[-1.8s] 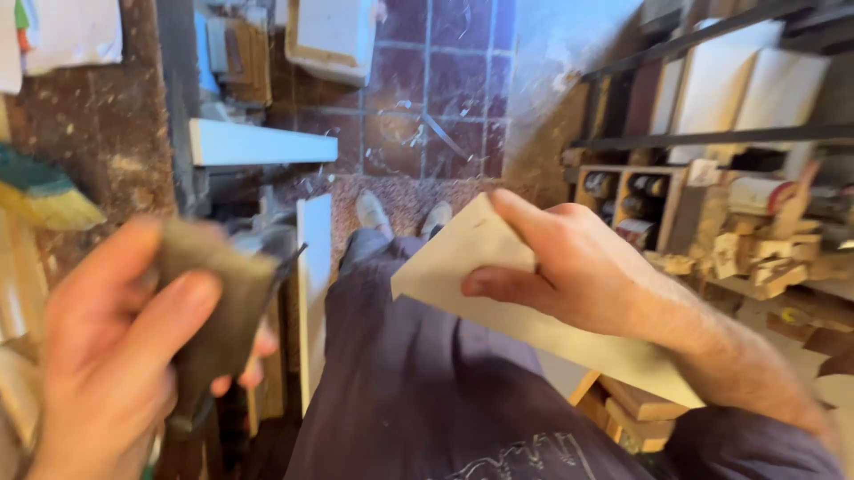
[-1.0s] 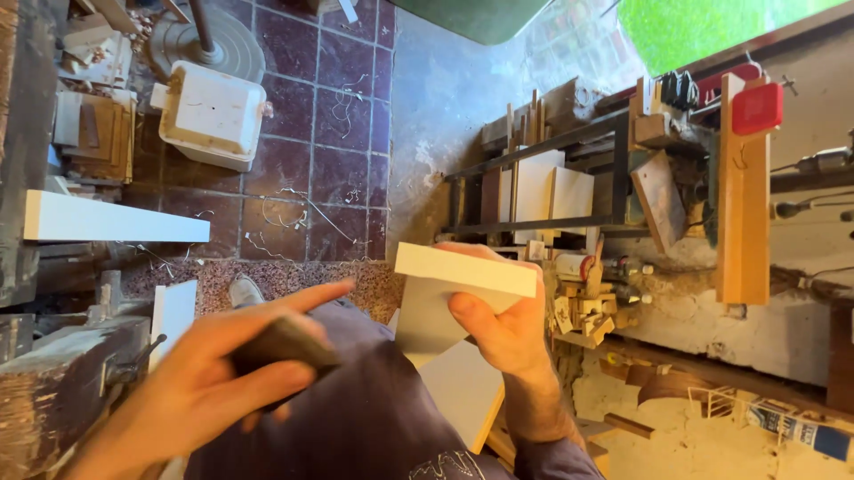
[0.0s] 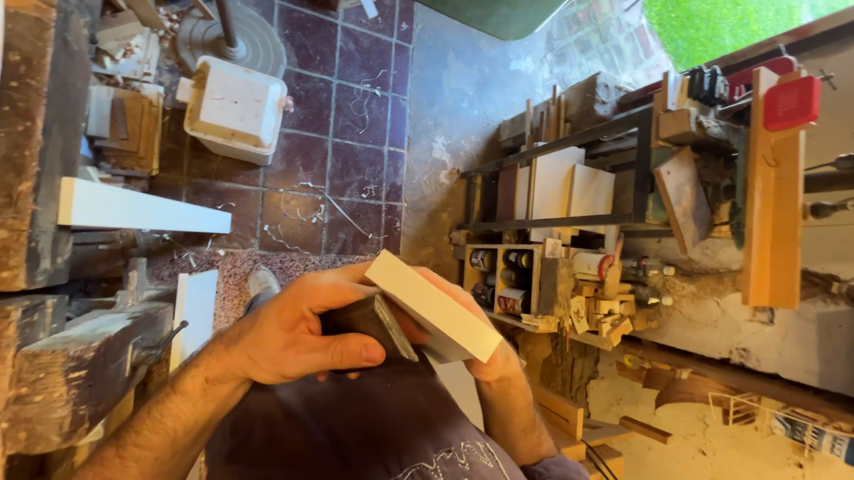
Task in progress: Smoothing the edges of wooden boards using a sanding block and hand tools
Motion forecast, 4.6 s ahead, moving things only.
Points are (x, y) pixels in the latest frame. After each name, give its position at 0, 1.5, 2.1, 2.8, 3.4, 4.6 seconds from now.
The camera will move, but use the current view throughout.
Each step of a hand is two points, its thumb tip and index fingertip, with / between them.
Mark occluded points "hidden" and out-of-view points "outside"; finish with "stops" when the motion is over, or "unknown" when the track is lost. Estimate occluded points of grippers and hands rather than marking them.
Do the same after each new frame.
long white laminated board: (434, 327) (397, 348) (398, 366) (393, 383) (388, 378) (391, 391)
dark flat metal scraper blade: (367, 324) (261, 359) (261, 368) (250, 362) (244, 382) (265, 370)
left hand: (380, 352)/(415, 337) (290, 340)/(292, 322) (290, 348)/(297, 337) (284, 363)/(271, 407) (277, 376)/(284, 392) (295, 375)/(283, 412)
right hand: (451, 322)/(388, 272) (351, 318)/(332, 322) (344, 334)/(323, 334) (310, 357)/(325, 349) (326, 348)/(307, 341) (323, 365)/(337, 349)

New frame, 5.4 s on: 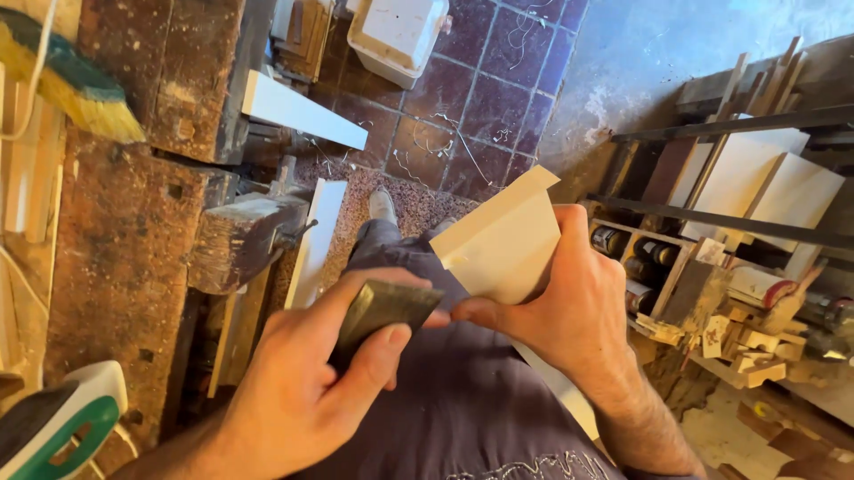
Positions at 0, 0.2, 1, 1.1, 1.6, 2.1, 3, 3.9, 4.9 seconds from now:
long white laminated board: (514, 273) (508, 278) (494, 284) (484, 287) (470, 304) (465, 318) (524, 308) (638, 393) (539, 350)
dark flat metal scraper blade: (378, 320) (374, 310) (380, 302) (389, 304) (381, 308) (395, 293) (322, 305) (505, 413) (450, 377)
left hand: (400, 329)/(416, 285) (393, 318)/(410, 280) (398, 317)/(401, 309) (399, 322)/(389, 326) (389, 328)/(339, 329) (409, 310)/(346, 315) (351, 310)/(375, 298) (539, 448)/(562, 398) (471, 397)/(493, 352)
right hand: (454, 310)/(549, 230) (445, 315)/(545, 237) (429, 330)/(529, 254) (426, 333)/(519, 256) (420, 347)/(505, 300) (404, 355)/(484, 303) (473, 318)/(545, 290) (707, 422)/(576, 353) (554, 400)/(527, 276)

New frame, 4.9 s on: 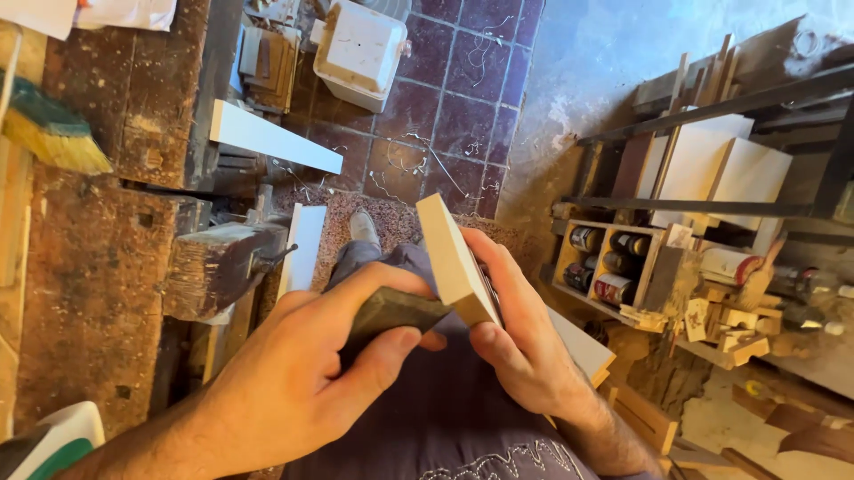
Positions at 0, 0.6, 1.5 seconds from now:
long white laminated board: (478, 293) (474, 297) (441, 323)
dark flat metal scraper blade: (390, 320) (399, 319) (411, 327)
left hand: (410, 335)/(431, 295) (411, 341)/(436, 304) (420, 347)/(396, 358)
right hand: (487, 328)/(467, 233) (480, 342)/(468, 245) (415, 382)/(430, 262)

